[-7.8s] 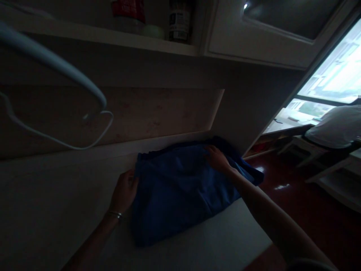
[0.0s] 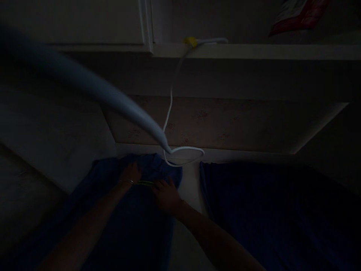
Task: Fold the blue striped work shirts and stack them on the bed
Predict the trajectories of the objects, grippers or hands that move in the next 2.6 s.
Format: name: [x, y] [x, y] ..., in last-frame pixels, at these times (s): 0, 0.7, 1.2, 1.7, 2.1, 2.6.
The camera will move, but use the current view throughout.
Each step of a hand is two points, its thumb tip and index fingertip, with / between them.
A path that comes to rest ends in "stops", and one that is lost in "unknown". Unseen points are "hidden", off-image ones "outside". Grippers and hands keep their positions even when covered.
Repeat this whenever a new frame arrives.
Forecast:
lighter blue work shirt with thin stripes: [124, 218] [148, 194] stops
navy short-sleeved striped work shirt: [276, 215] [276, 215] [276, 215] [271, 221] [287, 224] outside
right hand: [153, 200]/[149, 190] [206, 225]/[200, 218] outside [317, 208]/[324, 207] [354, 216]/[341, 213] outside

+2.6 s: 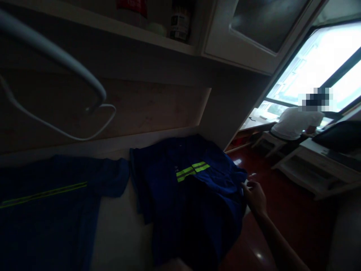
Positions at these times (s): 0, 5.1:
navy short-sleeved striped work shirt: [197, 207] outside
right hand: [242, 182]/[244, 183] [123, 250]/[126, 229]

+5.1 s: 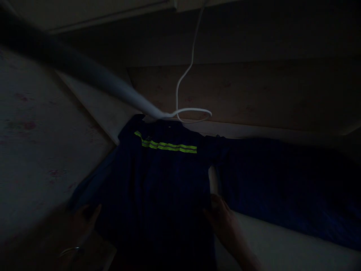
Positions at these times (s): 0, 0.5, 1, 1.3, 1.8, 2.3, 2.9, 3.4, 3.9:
navy short-sleeved striped work shirt: [161, 192] [159, 196] [156, 193] [155, 193] [126, 197] [158, 184] [173, 155] stops
navy work shirt with wide stripes: [288, 188] [288, 188] [288, 188] [288, 188] [288, 188] [288, 188] [288, 188] [288, 188] [319, 187]
right hand: [206, 208]/[208, 196] [206, 204]/[204, 191] [197, 225]/[191, 205] [196, 225]/[190, 208] [180, 250]/[170, 218] [206, 165]/[204, 157] [194, 153]/[194, 147] [217, 143]/[214, 139] [276, 146]/[273, 144]

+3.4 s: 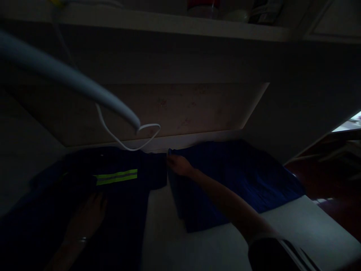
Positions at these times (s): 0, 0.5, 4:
navy work shirt with wide stripes: [237, 181] [233, 184] [198, 223]
right hand: [168, 161]/[165, 157] [212, 149]/[211, 147] [228, 173]/[228, 166]

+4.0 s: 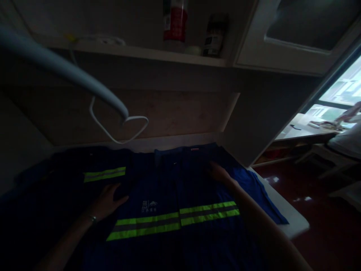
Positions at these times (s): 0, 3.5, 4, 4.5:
navy work shirt with wide stripes: [178, 211] [103, 171] [107, 167] [107, 167]
blue striped work shirt with chest logos: hidden [194, 166] [194, 166] [193, 178]
right hand: [208, 169]/[209, 164] [142, 172]/[141, 169] [157, 173]/[155, 164] [201, 156]/[200, 150]

